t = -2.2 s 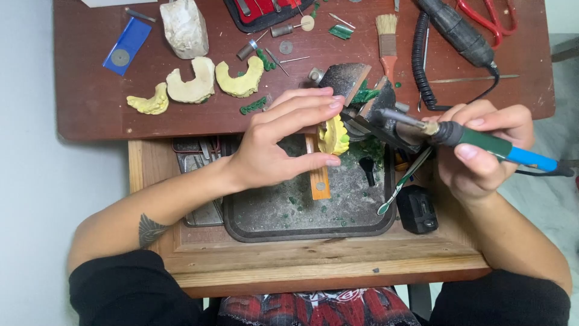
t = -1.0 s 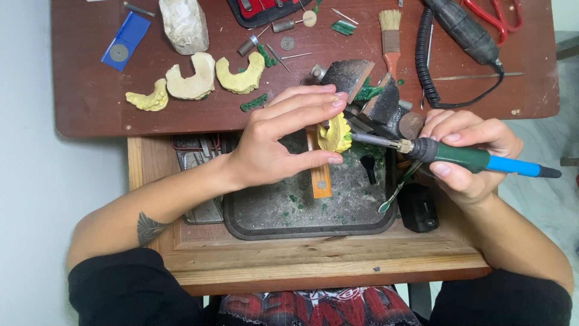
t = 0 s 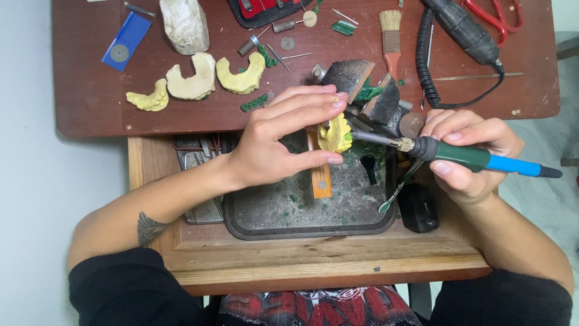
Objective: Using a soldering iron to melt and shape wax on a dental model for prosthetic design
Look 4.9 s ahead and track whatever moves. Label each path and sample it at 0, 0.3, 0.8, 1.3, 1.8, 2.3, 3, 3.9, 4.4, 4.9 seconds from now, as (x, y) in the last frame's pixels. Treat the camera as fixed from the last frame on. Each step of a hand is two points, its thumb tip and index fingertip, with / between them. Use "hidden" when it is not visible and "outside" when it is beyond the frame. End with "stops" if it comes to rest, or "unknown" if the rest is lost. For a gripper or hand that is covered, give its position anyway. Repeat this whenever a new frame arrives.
green and blue soldering iron: (459, 156) (458, 157) (459, 157) (462, 157) (480, 148) (492, 137) (487, 135) (459, 165) stops
right hand: (434, 162)/(454, 143) (435, 164)/(454, 145) (433, 164)/(453, 145) (439, 164)/(458, 143) (459, 154)/(478, 134) (472, 138)/(490, 123) (468, 133)/(487, 121) (436, 170)/(454, 150) stops

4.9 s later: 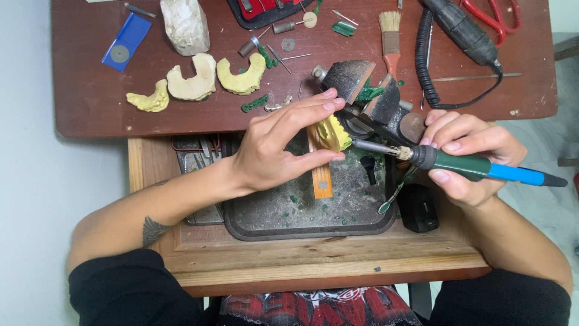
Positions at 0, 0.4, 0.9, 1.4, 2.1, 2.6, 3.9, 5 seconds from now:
green and blue soldering iron: (459, 164) (458, 165) (463, 163) (494, 141) (491, 134) (490, 133) (460, 155) (459, 154)
left hand: (345, 159)/(332, 110) (345, 159)/(332, 110) (345, 159)/(332, 109) (343, 157)/(330, 97) (331, 157)/(324, 110) (330, 156)/(334, 116) (334, 155)/(340, 120) (334, 155)/(340, 119)
right hand: (436, 171)/(455, 151) (436, 172)/(456, 152) (440, 171)/(460, 151) (472, 143)/(490, 124) (472, 134)/(488, 120) (471, 135)/(488, 120) (433, 165)/(452, 142) (434, 164)/(453, 142)

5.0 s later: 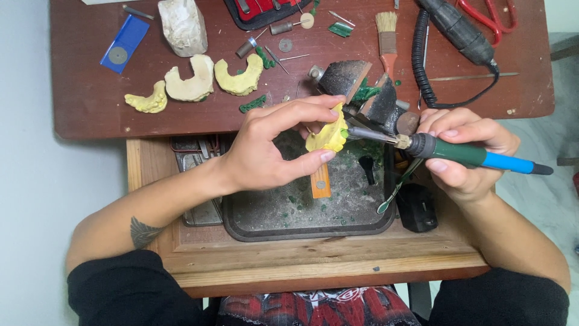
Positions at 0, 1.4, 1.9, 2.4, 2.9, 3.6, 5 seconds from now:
green and blue soldering iron: (455, 152) (457, 151) (471, 145) (489, 136) (484, 134) (486, 137) (458, 155)
right hand: (430, 163)/(449, 140) (432, 160)/(451, 139) (450, 151)/(467, 130) (469, 137)/(485, 121) (465, 135)/(482, 120) (465, 136)/(481, 123) (431, 164)/(452, 143)

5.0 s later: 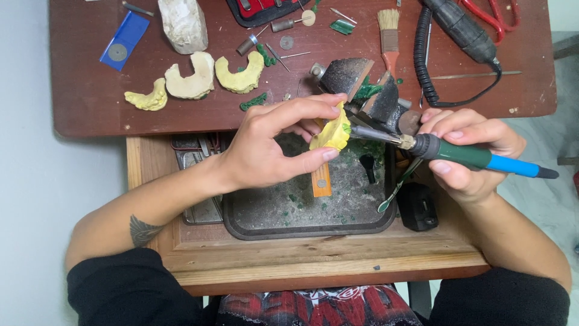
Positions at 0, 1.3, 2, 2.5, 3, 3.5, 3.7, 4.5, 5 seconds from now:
green and blue soldering iron: (460, 154) (461, 155) (486, 143) (495, 134) (487, 131) (489, 131) (484, 142) (461, 150) (461, 150)
left hand: (332, 154)/(337, 118) (333, 154)/(338, 117) (328, 151)/(337, 116) (326, 140)/(334, 113) (330, 146)/(335, 119) stops
right hand: (433, 163)/(454, 142) (433, 163)/(456, 142) (466, 152)/(480, 127) (477, 135)/(491, 121) (469, 132)/(485, 119) (469, 133)/(485, 119) (463, 144)/(479, 126) (436, 158)/(455, 137) (437, 158)/(456, 137)

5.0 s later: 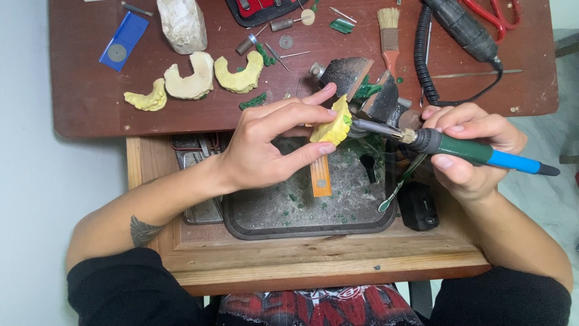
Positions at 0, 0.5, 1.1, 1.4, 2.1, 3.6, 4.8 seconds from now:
green and blue soldering iron: (461, 149) (461, 148) (461, 148) (461, 147) (462, 147) (498, 135) (492, 130)
left hand: (330, 147)/(333, 118) (330, 148)/(334, 117) (331, 148)/(334, 119) (331, 148)/(334, 117) (331, 148)/(334, 117) (333, 155)/(329, 95) (333, 155)/(327, 91)
right hand: (437, 158)/(456, 137) (436, 157)/(455, 136) (435, 156)/(454, 135) (436, 156)/(455, 135) (435, 155)/(456, 134) (482, 138)/(492, 121) (475, 132)/(488, 119)

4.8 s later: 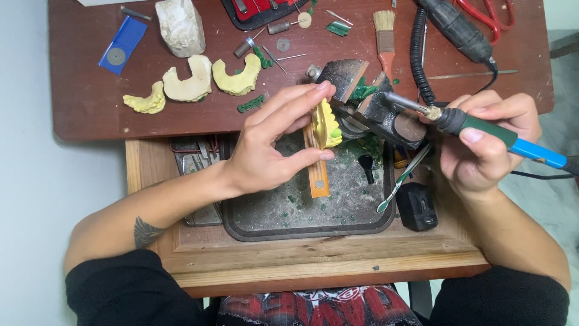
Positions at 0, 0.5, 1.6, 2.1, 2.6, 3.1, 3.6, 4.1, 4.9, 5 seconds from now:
green and blue soldering iron: (487, 130) (453, 153) (453, 153) (451, 152) (453, 152) (451, 152) (471, 141) (487, 127) stops
left hand: (330, 156)/(323, 93) (334, 155)/(330, 98) (335, 154)/(330, 98) (335, 155)/(331, 99) (335, 155)/(331, 99) (335, 155)/(331, 99) (331, 154)/(326, 90) (330, 156)/(329, 100) stops
right hand: (470, 133)/(482, 120) (430, 162)/(444, 141) (430, 162)/(444, 141) (428, 162)/(443, 141) (429, 162)/(445, 141) (428, 162)/(445, 141) (453, 150)/(467, 127) (471, 127)/(482, 112) (467, 128)/(481, 115) (470, 133)/(481, 117)

